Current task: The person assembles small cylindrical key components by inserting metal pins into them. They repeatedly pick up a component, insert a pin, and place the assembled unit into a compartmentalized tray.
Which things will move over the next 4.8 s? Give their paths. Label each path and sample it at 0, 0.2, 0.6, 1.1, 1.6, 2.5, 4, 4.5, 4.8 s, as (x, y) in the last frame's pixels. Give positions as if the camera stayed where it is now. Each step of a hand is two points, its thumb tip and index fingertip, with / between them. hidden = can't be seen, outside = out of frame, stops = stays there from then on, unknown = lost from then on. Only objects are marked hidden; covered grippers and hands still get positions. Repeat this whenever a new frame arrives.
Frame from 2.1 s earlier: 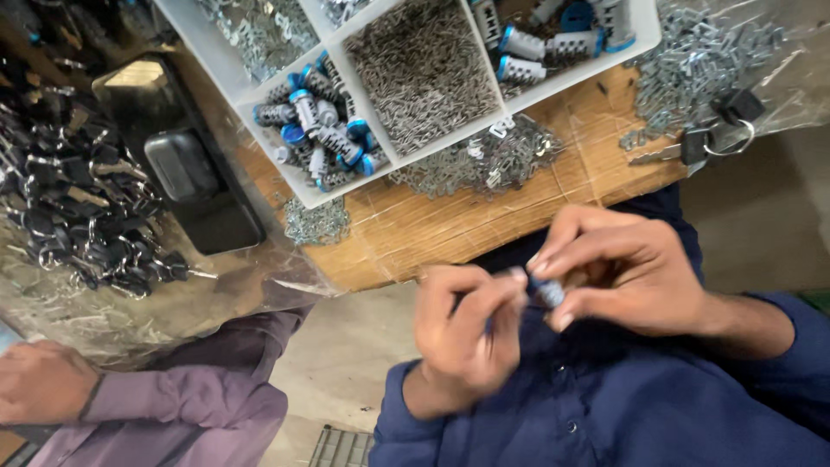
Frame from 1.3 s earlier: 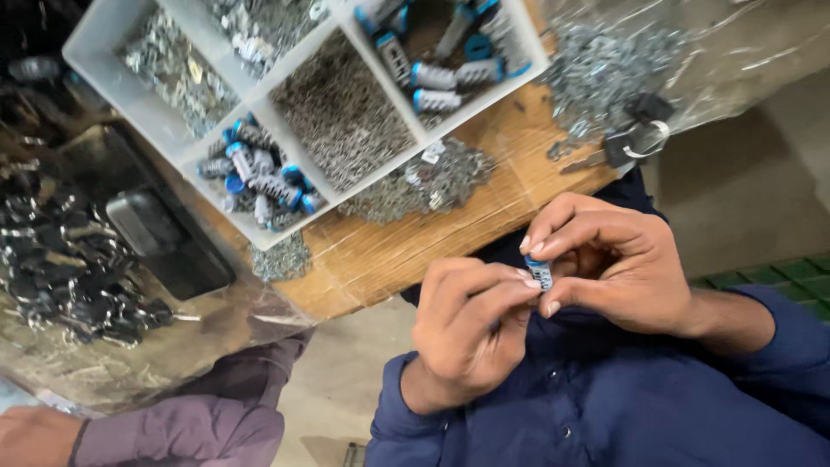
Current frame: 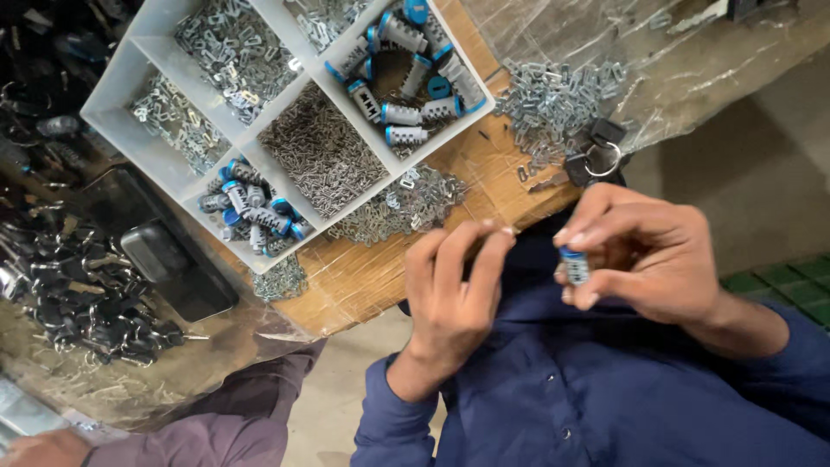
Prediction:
grey lock cylinder with blue cap: (575, 265) (541, 270) (518, 292) (622, 243) (516, 283) hidden hidden hidden hidden
grey lock cylinder with blue cap: (416, 74) (416, 74) (416, 74) (416, 74) (416, 74) hidden (276, 118) (281, 146) (273, 154)
black-headed keys on a ring: (590, 160) (590, 160) (590, 160) (590, 160) (439, 356) hidden hidden hidden hidden
left hand: (489, 251)/(499, 231) (486, 275)/(479, 275) (511, 302)/(515, 296) (558, 255)/(552, 239) (456, 322)/(427, 316) (234, 386)/(169, 399) (297, 156)/(269, 141) (251, 168)/(238, 165) (249, 161)/(243, 164)
right hand: (580, 287)/(579, 246) (554, 295)/(546, 255) (535, 314)/(518, 273) (638, 269)/(626, 233) (531, 282)/(514, 263) (452, 254)/(412, 253) (316, 147)/(266, 90) (316, 148)/(274, 117) (301, 161)/(273, 130)

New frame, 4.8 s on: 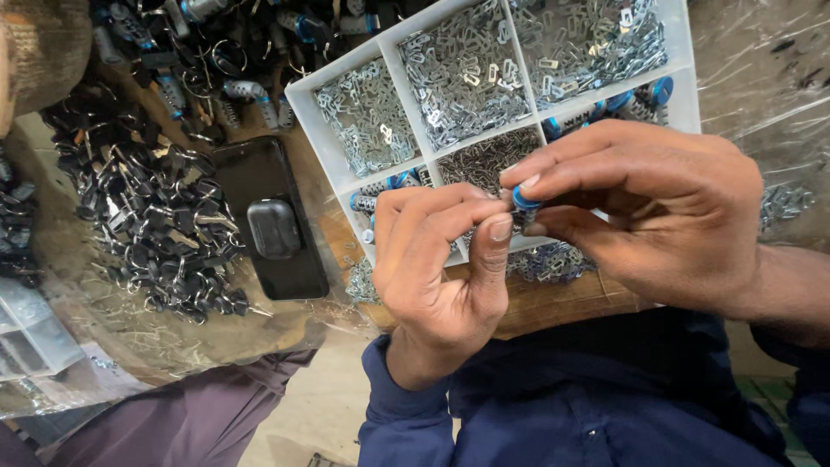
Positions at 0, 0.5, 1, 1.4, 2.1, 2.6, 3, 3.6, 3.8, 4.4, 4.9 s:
grey lock cylinder with blue cap: (524, 206) (520, 195) (529, 190) (522, 198) (526, 190) (528, 208) (530, 197) (531, 184) (531, 191) (535, 195) (525, 206)
left hand: (505, 206)/(492, 205) (509, 197)/(495, 183) (507, 204)/(498, 194) (510, 207)/(494, 201) (496, 209)/(477, 201) (509, 221)/(480, 226) (512, 230)/(485, 244) (501, 193)/(489, 188) (499, 198)/(487, 194) (518, 210)/(505, 202) (507, 219)/(494, 215)
right hand: (533, 215)/(536, 186) (536, 200)/(532, 174) (547, 202)/(543, 163) (537, 206)/(531, 179) (541, 206)/(540, 174) (532, 223)/(537, 188) (531, 233)/(527, 211) (542, 210)/(546, 168) (540, 205)/(549, 172) (546, 204)/(558, 170) (544, 216)/(542, 190)

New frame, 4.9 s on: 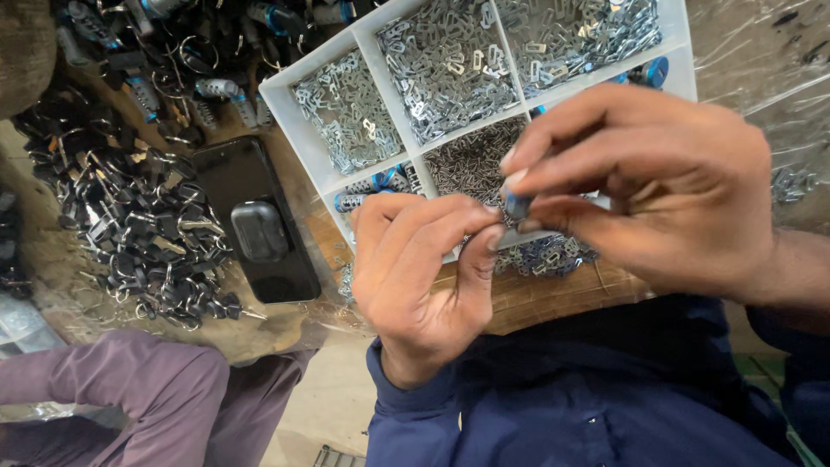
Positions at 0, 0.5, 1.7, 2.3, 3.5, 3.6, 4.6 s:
grey lock cylinder with blue cap: (516, 202) (521, 204) (787, 389) (822, 333) outside outside (619, 383)
left hand: (498, 216)/(484, 212) (510, 217)/(493, 210) outside (623, 447)/(649, 442) (635, 346)/(644, 334) (622, 360)/(635, 354) outside
right hand: (537, 211)/(533, 185) (533, 215)/(540, 188) (774, 401)/(809, 374) (806, 346)/outside (818, 275)/outside (818, 299)/outside (628, 400)/(621, 372)

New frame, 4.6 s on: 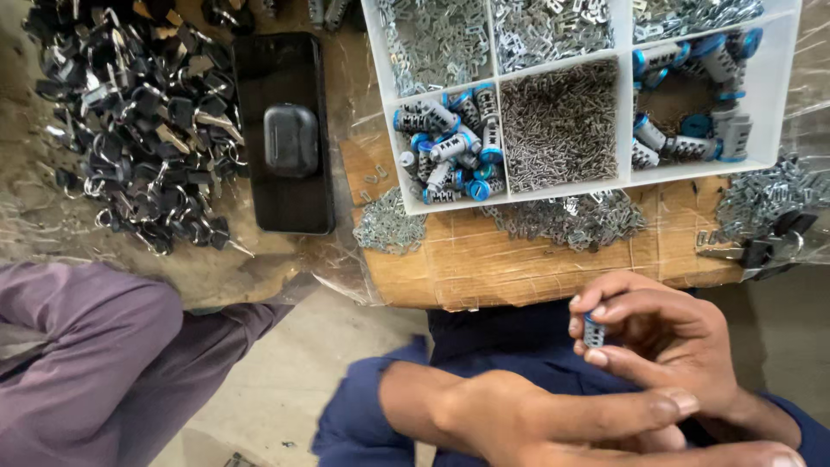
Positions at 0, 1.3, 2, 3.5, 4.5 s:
grey lock cylinder with blue cap: (594, 331) (554, 402) (576, 434) (571, 361) (602, 356)
left hand: (650, 414)/(729, 438) outside outside (460, 324)/(473, 309) (603, 354)/(608, 349)
right hand: (599, 352)/(599, 316) (558, 406)/(551, 396) (579, 439)/(574, 431) (576, 384)/(572, 357) (604, 383)/(610, 343)

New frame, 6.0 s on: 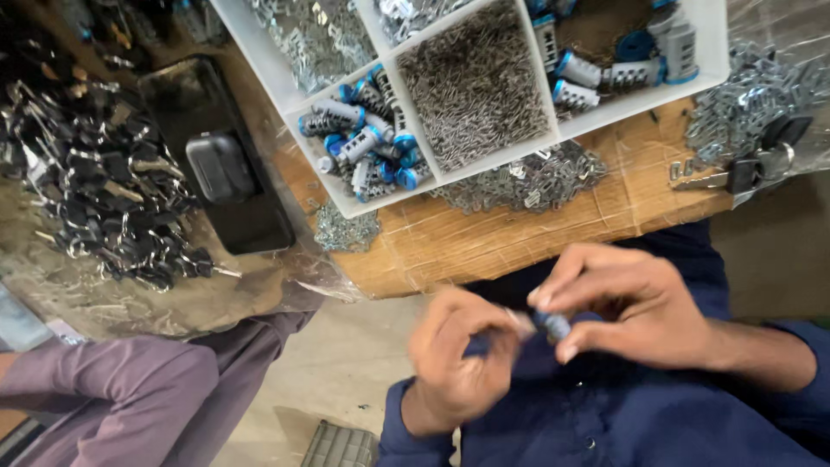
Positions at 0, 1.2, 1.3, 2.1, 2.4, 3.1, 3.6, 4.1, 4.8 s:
grey lock cylinder with blue cap: (552, 324) (541, 309) (549, 353) (559, 294) (545, 300) (534, 311) (533, 320) (586, 292) (613, 273)
left hand: (530, 314)/(508, 296) (517, 337)/(533, 320) (540, 339)/(540, 325) (513, 315)/(520, 307) (521, 323)/(534, 307) (421, 278)/(363, 254) (450, 284)/(382, 253) (500, 295)/(496, 295) (542, 285)/(541, 283)
right hand: (567, 358)/(552, 319) (550, 341)/(542, 307) (559, 360)/(550, 329) (567, 314)/(558, 275) (554, 327)/(544, 290) (543, 336)/(524, 305) (545, 341)/(528, 317) (595, 319)/(592, 276) (615, 300)/(610, 255)

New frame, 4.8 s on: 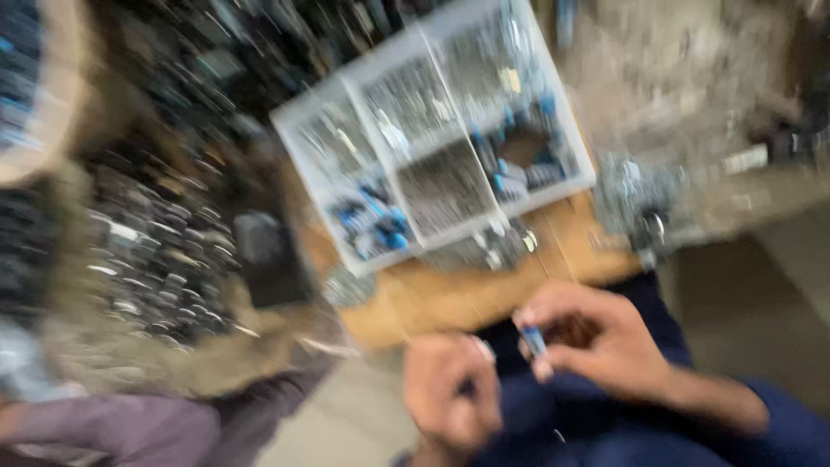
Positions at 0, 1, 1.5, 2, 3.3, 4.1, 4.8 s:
grey lock cylinder with blue cap: (533, 341) (567, 365) (573, 353) (487, 406) (466, 368) (464, 359) (521, 343)
left hand: (475, 351)/(473, 348) (544, 355)/(548, 323) (518, 334)/(522, 322) (475, 407)/(459, 389) (322, 333)/(311, 329) (307, 346)/(297, 343) (529, 403)/(530, 417)
right hand: (538, 365)/(528, 326) (570, 397)/(565, 353) (575, 372)/(575, 335) (501, 416)/(482, 383) (471, 386)/(460, 355) (468, 377)/(458, 344) (531, 363)/(524, 337)

